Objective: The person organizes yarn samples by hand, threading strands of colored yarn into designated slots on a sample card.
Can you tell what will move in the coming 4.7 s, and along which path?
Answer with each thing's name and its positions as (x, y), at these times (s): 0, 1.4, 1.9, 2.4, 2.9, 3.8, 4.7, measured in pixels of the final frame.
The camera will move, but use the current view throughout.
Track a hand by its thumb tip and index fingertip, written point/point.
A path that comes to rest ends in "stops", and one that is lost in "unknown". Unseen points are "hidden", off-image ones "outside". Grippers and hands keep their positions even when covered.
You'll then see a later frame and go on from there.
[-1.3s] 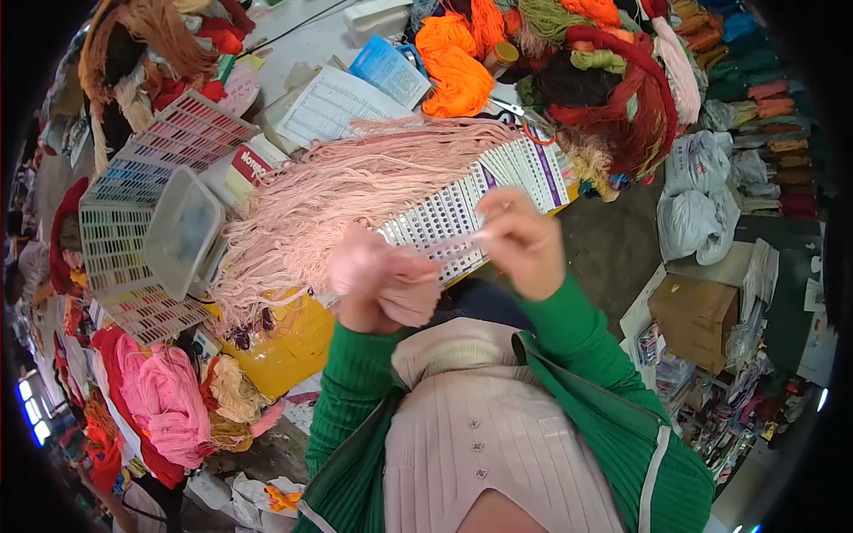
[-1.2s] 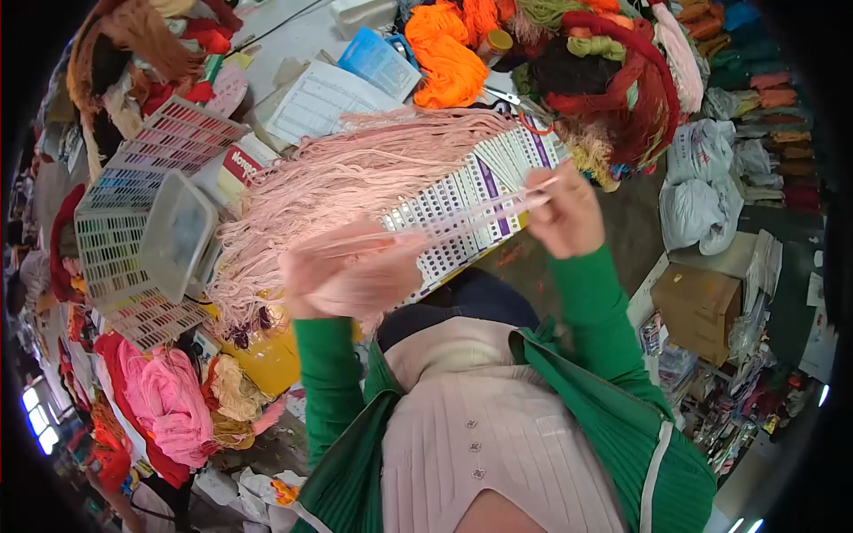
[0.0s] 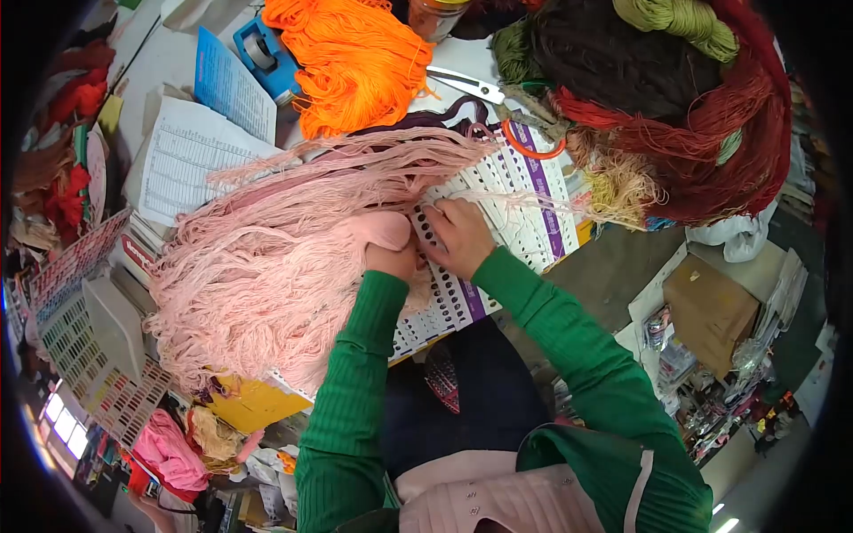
pale pink yarn skein: (373, 237) (316, 283) (318, 289) (196, 383) (234, 513) outside outside
pale pink yarn strands: (493, 199) (380, 242) (356, 251) (320, 279) hidden hidden hidden
fanned white and purple sample cards: (467, 253) (437, 277) (431, 281) (413, 285) (426, 274) stops
left hand: (419, 233)/(417, 231) (332, 278)/(334, 255) (277, 285)/(291, 274) (118, 399)/(142, 390) (216, 523)/(246, 480) outside outside
right hand: (432, 242)/(431, 218) (408, 240)/(408, 213) (418, 232)/(420, 208) (414, 246)/(415, 204) (273, 510)/(272, 505) outside outside

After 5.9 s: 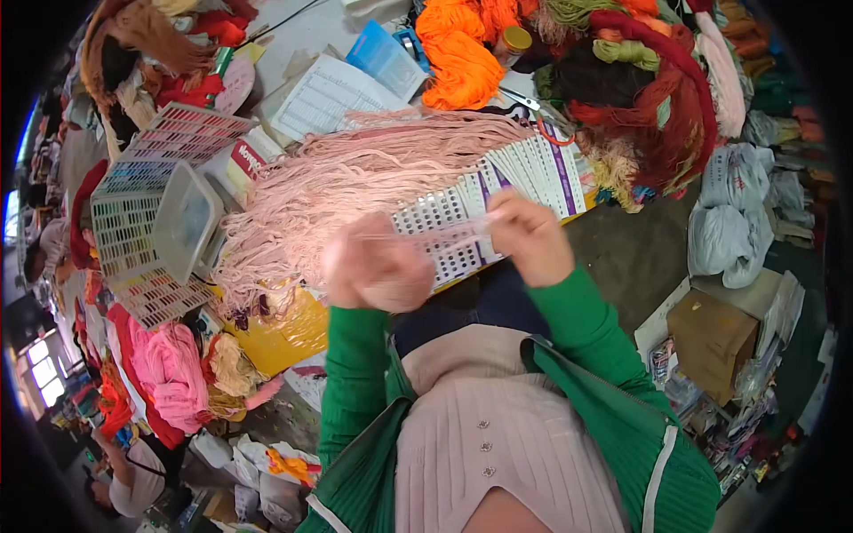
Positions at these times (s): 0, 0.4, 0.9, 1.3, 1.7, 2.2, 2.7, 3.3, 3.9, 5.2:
pale pink yarn skein: (376, 263) (337, 274) (438, 184) (453, 173) (457, 172) (433, 193) (388, 217) (354, 274) (323, 295) (331, 305)
pale pink yarn strands: (450, 233) (662, 176) (535, 151) (534, 159) (534, 155) (476, 175) (427, 182) hidden hidden hidden
pale pink yarn strands: hidden hidden hidden hidden hidden hidden hidden (414, 262) (390, 246) (412, 272)
fanned white and purple sample cards: (480, 203) (480, 203) (521, 208) (526, 210) (517, 200) (511, 198) (487, 204) stops
left hand: (357, 235)/(374, 236) (274, 287)/(277, 284) (492, 169)/(481, 170) (487, 174)/(487, 176) (478, 169)/(477, 169) (432, 185)/(428, 179) (389, 227)/(397, 224) (342, 274)/(410, 238) (326, 285)/(381, 251) (324, 312)/(392, 274)
right hand: (494, 224)/(496, 226) (719, 164)/(716, 160) (501, 162)/(503, 156) (502, 182)/(500, 161) (502, 175)/(501, 159) (496, 174)/(496, 155) (492, 185)/(492, 168) (434, 264)/(425, 268) (402, 270)/(378, 274) (393, 316)/(389, 313)

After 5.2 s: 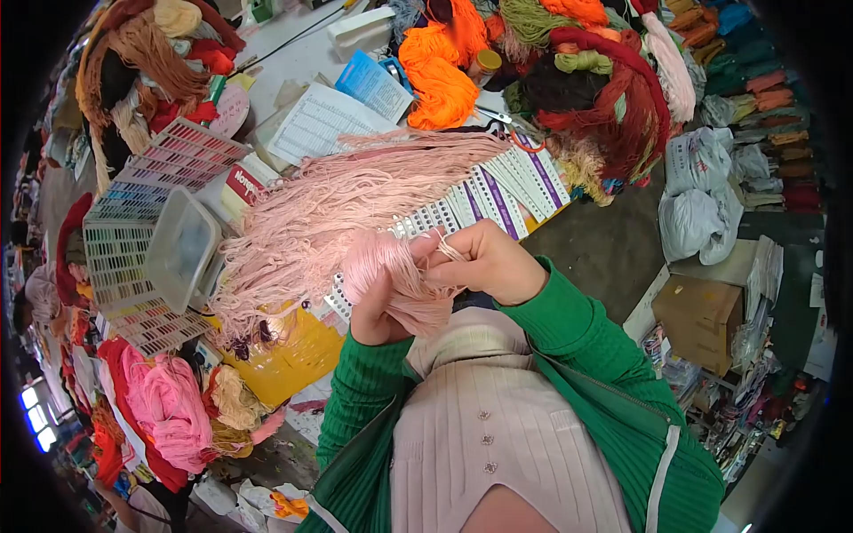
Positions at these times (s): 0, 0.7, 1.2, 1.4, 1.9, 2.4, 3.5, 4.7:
pale pink yarn skein: (381, 270) (338, 276) (409, 200) (442, 186) (448, 178) (461, 171) (368, 200) (410, 199)
pale pink yarn strands: (443, 244) (511, 199) (553, 160) (522, 163) (515, 168) (505, 165) (448, 185) (449, 187)
fanned white and purple sample cards: (477, 200) (477, 200) (477, 200) (515, 161) (516, 171) (514, 162) (491, 181) (476, 201)
left hand: (378, 274)/(432, 239) (263, 312)/(267, 304) (447, 188)/(455, 196) (487, 169)/(480, 172) (479, 176)/(478, 174) (479, 175)/(482, 176) (395, 218)/(385, 202) (451, 195)/(438, 191)
right hand: (435, 278)/(429, 279) (618, 156)/(617, 159) (516, 159)/(516, 158) (490, 167)/(491, 164) (492, 181)/(488, 166) (496, 172)/(491, 165) (491, 200)/(484, 180) (457, 208)/(457, 186)

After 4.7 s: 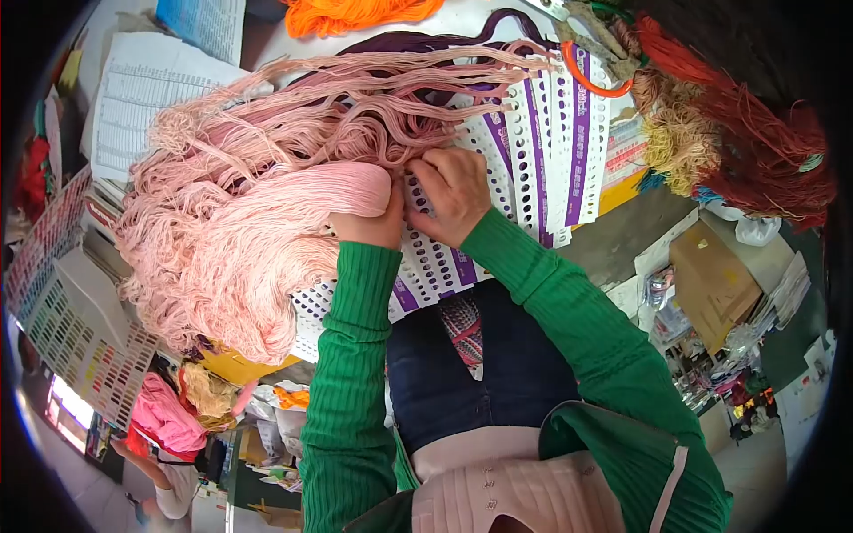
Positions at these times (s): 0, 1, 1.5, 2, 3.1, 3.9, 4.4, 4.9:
pale pink yarn skein: (313, 204) (323, 213) (320, 194) (276, 226) (257, 212) outside outside outside
pale pink yarn strands: (397, 167) (380, 187) (403, 173) (348, 200) (334, 198) hidden hidden hidden
fanned white and purple sample cards: (446, 247) (449, 248) (450, 246) (440, 247) (423, 260) outside stops
left hand: (403, 181)/(377, 168) (346, 228)/(358, 221) (393, 184)/(389, 178) (274, 228)/(269, 216) (271, 194)/(264, 173) outside outside outside
right hand: (415, 208)/(415, 166) (416, 191)/(412, 172) (423, 185)/(429, 178) (410, 195)/(404, 163) (406, 201)/(400, 163) (390, 526)/(388, 524) outside outside

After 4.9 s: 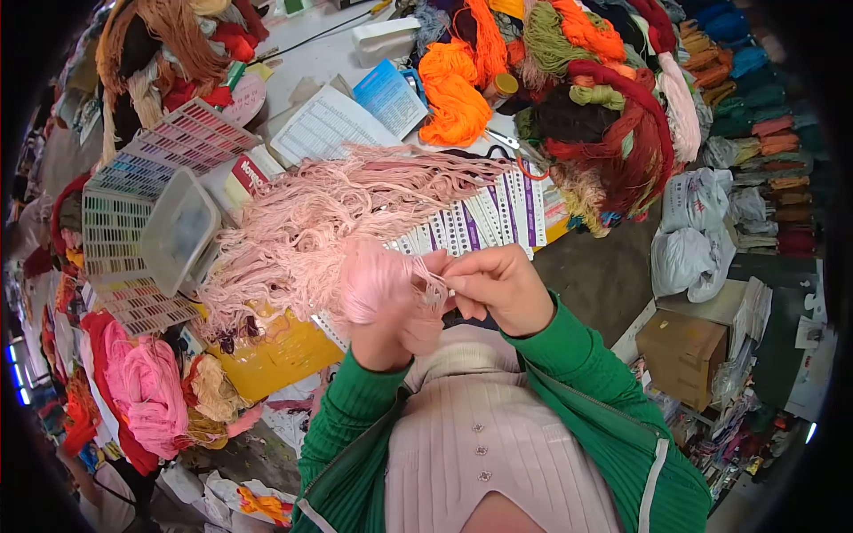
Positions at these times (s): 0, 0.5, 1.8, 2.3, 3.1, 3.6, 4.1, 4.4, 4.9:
pale pink yarn skein: (377, 282) (376, 278) (377, 272) (379, 273) (390, 269) (404, 262) (354, 264) (345, 259) (419, 215)
pale pink yarn strands: (432, 280) (436, 275) (439, 263) (445, 250) (449, 256) (462, 245) (521, 198) (624, 165) (516, 184)
fanned white and purple sample cards: (467, 227) (467, 227) (467, 227) (467, 227) (467, 227) (467, 227) (467, 227) (467, 227) (484, 238)
left hand: (402, 288)/(436, 255) (418, 279)/(450, 257) (409, 272)/(439, 258) (387, 265)/(431, 246) (428, 272)/(437, 254) (435, 257)/(442, 242) (286, 289)/(287, 287) (330, 241)/(330, 243) (459, 216)/(455, 219)
right hand: (457, 284)/(445, 286) (459, 285)/(446, 285) (451, 278)/(441, 277) (450, 268)/(434, 266) (447, 275)/(440, 279) (464, 261)/(460, 263) (604, 176)/(603, 179) (616, 155)/(609, 156) (484, 198)/(487, 194)

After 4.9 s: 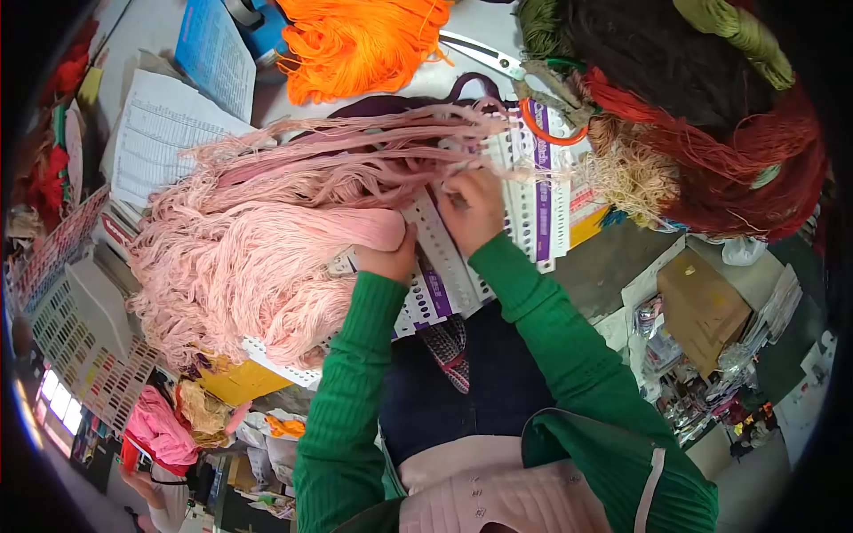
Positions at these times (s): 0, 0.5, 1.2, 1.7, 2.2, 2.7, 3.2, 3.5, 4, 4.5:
pale pink yarn skein: (327, 237) (324, 236) (343, 226) (313, 253) (227, 441) outside outside outside outside outside
pale pink yarn strands: (513, 173) (508, 178) (482, 185) (374, 226) (311, 247) hidden hidden hidden hidden hidden
fanned white and purple sample cards: (446, 260) (433, 266) (432, 272) (429, 272) (408, 289) (411, 310) stops
left hand: (402, 221)/(395, 227) (402, 228)/(390, 215) (377, 220)/(379, 216) (311, 248)/(314, 230) (226, 469)/(238, 425) outside/(286, 529) outside outside outside outside
right hand: (445, 196)/(448, 191) (436, 192)/(440, 187) (419, 238)/(420, 210) (405, 238)/(408, 204) (404, 255)/(407, 213) outside outside outside outside outside

